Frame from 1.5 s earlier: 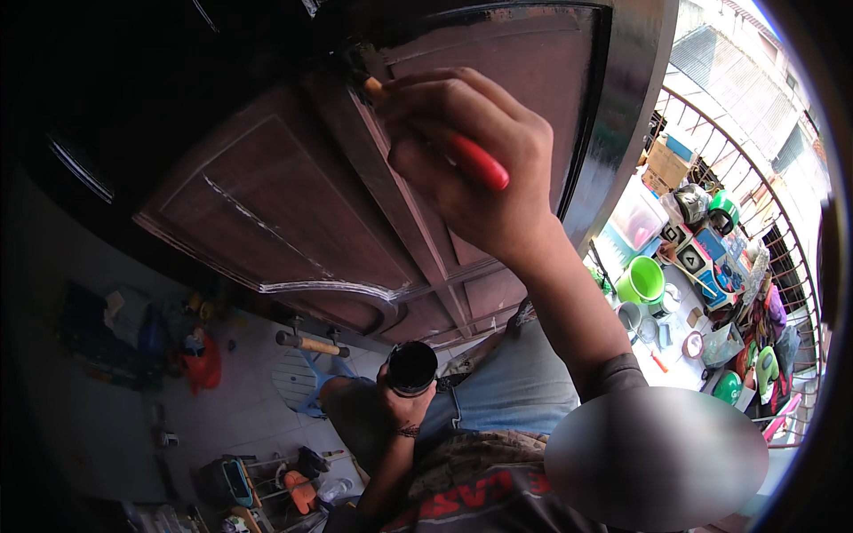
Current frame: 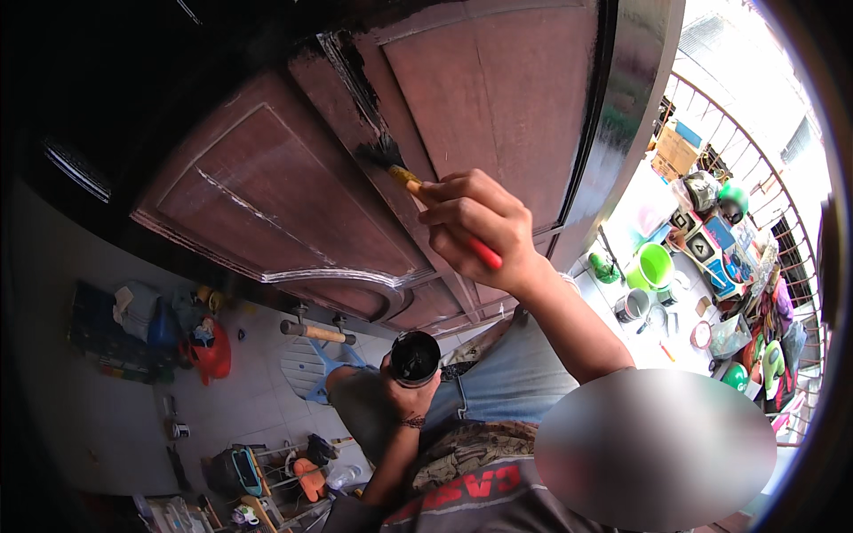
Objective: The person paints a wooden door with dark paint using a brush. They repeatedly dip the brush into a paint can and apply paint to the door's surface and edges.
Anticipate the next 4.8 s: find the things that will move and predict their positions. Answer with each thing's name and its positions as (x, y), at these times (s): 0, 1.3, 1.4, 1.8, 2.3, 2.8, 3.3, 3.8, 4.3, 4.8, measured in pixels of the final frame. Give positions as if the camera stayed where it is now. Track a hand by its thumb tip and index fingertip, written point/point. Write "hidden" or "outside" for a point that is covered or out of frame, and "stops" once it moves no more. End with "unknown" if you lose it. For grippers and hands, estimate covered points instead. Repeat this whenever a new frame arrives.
red-tipped wooden paintbrush: (424, 195) (450, 237) (439, 188) (404, 166) (414, 182) (449, 166) (437, 103) (474, 237) (458, 118) (472, 246)
small can of black paint: (414, 360) (413, 359) (414, 358) (412, 358) (404, 363) (402, 363) (402, 363) (398, 365) stops
left hand: (440, 371)/(397, 350) (440, 372)/(394, 351) (439, 373)/(395, 352) (439, 371)/(393, 352) (435, 374)/(388, 355) (436, 372)/(392, 355) (434, 373)/(390, 355) (432, 375)/(384, 357) stops
right hand: (438, 210)/(426, 205) (447, 249)/(445, 237) (434, 201)/(432, 188) (418, 202)/(415, 192) (428, 214)/(425, 205) (469, 161)/(462, 153) (469, 116)/(456, 115) (484, 224)/(483, 226) (476, 111)/(466, 109) (476, 235)/(477, 239)

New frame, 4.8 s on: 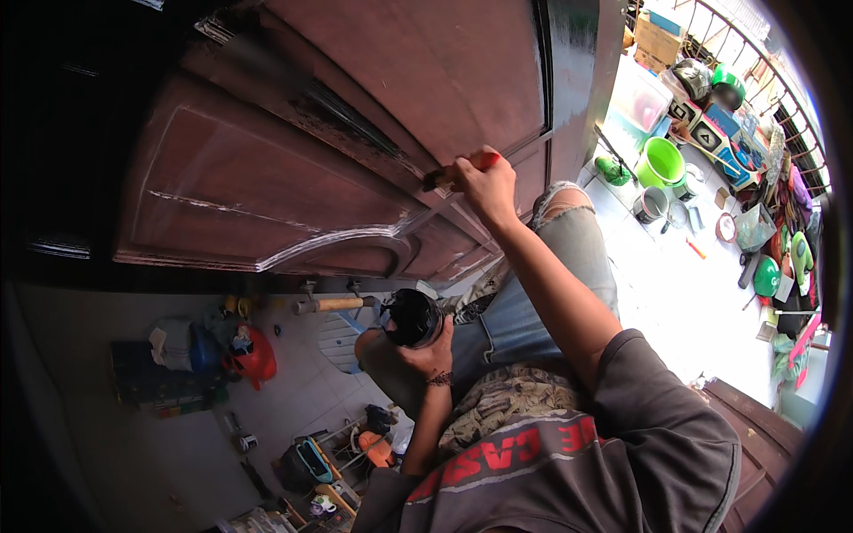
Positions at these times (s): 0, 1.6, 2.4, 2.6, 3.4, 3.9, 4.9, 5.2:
red-tipped wooden paintbrush: (457, 172) (477, 201) (386, 109) (429, 158) (468, 184) (482, 193) (467, 185) (464, 196)
right hand: (457, 159)/(460, 163) (489, 192)/(489, 189) (419, 100)/(410, 97) (447, 149)/(445, 147) (485, 183)/(480, 181) (485, 185)/(487, 187) (467, 184)/(467, 179) (464, 201)/(462, 195)

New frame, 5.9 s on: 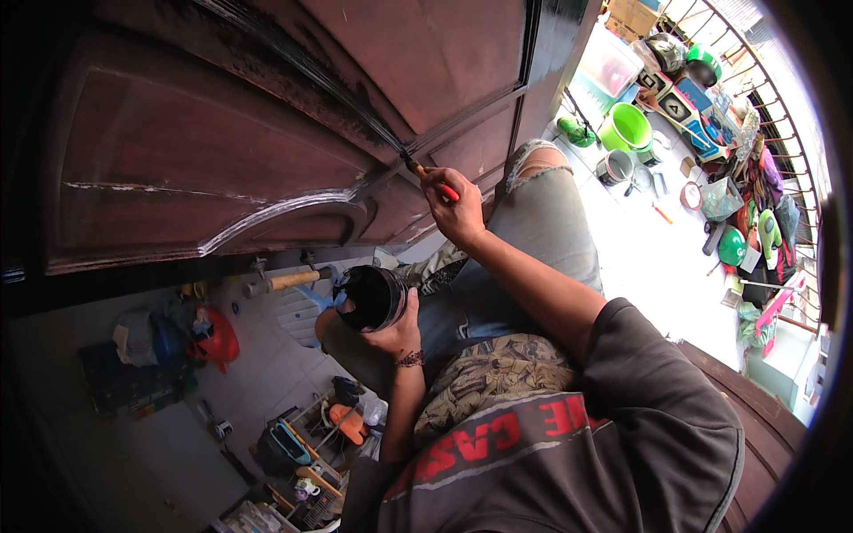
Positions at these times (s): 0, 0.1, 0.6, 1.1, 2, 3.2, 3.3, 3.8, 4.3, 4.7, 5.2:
red-tipped wooden paintbrush: (425, 175) (427, 160) (430, 152) (445, 163) (425, 178) (439, 166) (449, 171) (444, 163) (419, 180) (432, 185) (455, 167)
right hand: (427, 185)/(427, 179) (427, 170)/(429, 165) (447, 151)/(442, 149) (458, 158)/(457, 158) (421, 188)/(425, 179) (455, 159)/(456, 156) (460, 163)/(462, 160) (451, 151)/(452, 153) (422, 179)/(429, 178) (430, 183)/(437, 182) (481, 161)/(472, 165)

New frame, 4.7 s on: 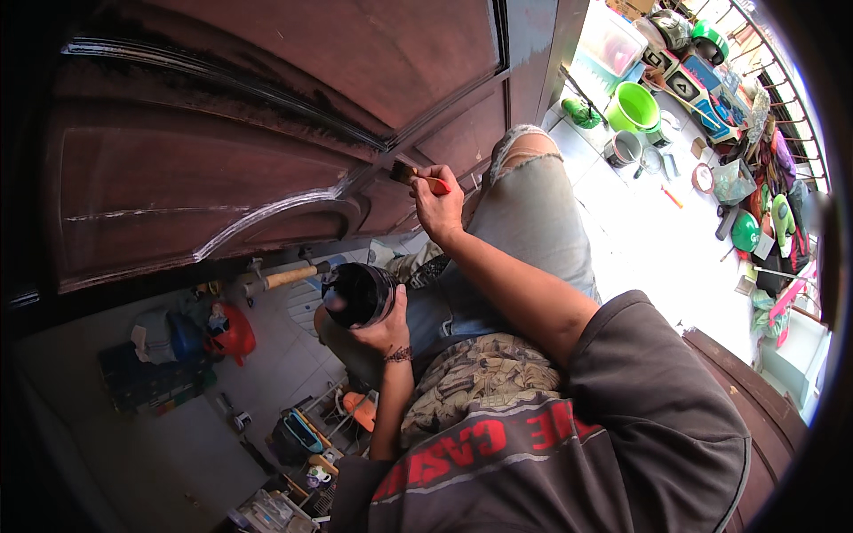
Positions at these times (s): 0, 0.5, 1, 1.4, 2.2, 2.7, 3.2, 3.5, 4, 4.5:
red-tipped wooden paintbrush: (417, 179) (436, 160) (432, 192) (408, 172) (426, 176) (431, 173) (431, 141) (442, 131) (424, 131) (442, 137)
right hand: (415, 177)/(422, 175) (461, 153)/(454, 157) (444, 204)/(436, 205) (391, 193)/(400, 184) (421, 201)/(424, 198) (439, 183)/(442, 179) (434, 133)/(445, 134) (444, 130)/(459, 124) (425, 131)/(440, 129) (444, 132)/(452, 133)

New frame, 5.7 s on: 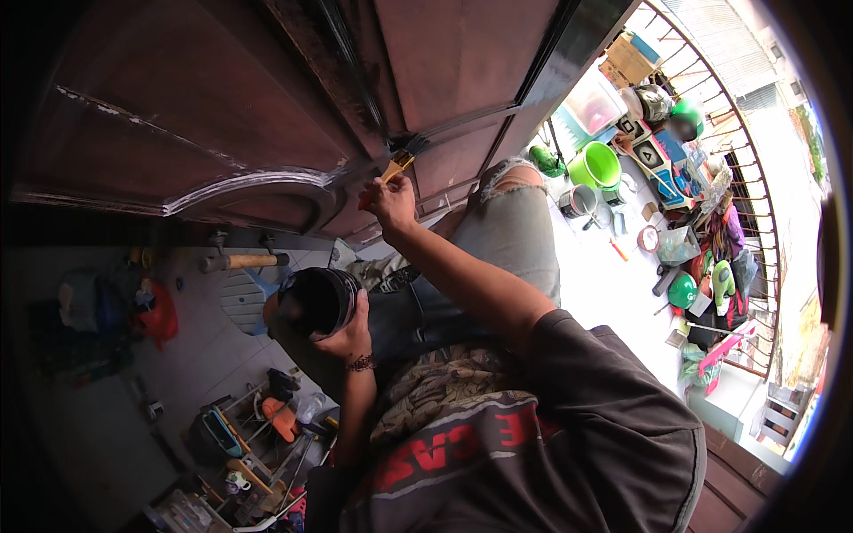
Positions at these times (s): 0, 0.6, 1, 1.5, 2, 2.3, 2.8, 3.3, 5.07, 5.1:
red-tipped wooden paintbrush: (392, 172) (391, 169) (392, 168) (375, 185) (421, 182) (423, 141) (440, 152) (416, 140) (438, 141) (438, 140)
right hand: (373, 177)/(384, 177) (376, 183)/(373, 186) (380, 187)/(386, 184) (372, 201)/(379, 200) (429, 190)/(429, 185) (434, 144)/(440, 149) (453, 152)/(454, 156) (425, 147)/(424, 148) (442, 118)/(446, 123) (445, 117)/(447, 122)

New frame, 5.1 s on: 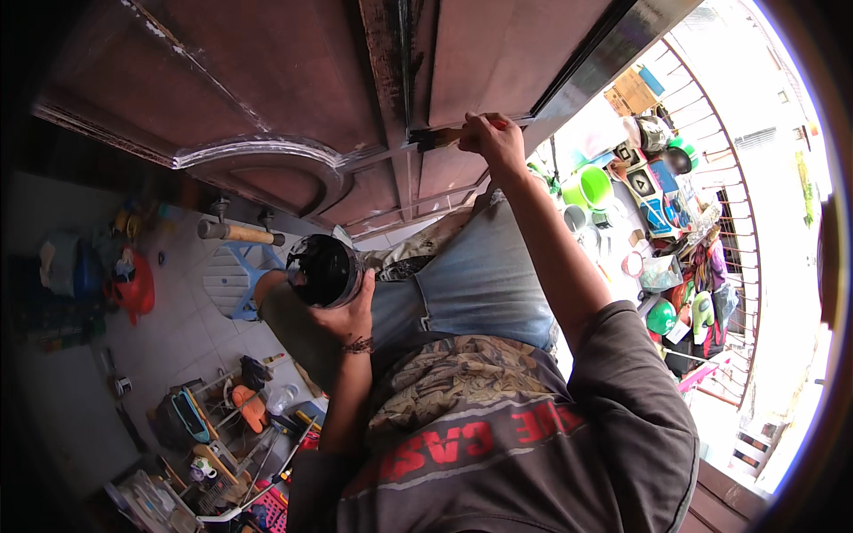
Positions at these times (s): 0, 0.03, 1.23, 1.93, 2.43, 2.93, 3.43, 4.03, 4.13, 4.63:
red-tipped wooden paintbrush: (457, 135) (457, 134) (425, 123) (427, 132) (423, 149) (416, 151) (427, 144) (438, 135) (433, 127) (444, 129)
right hand: (466, 113)/(467, 119) (469, 112)/(467, 119) (414, 123)/(426, 118) (415, 133)/(421, 125) (421, 165)/(421, 153) (419, 167)/(412, 157) (435, 161)/(426, 148) (444, 138)/(440, 128) (435, 131)/(431, 122) (449, 127)/(448, 120)

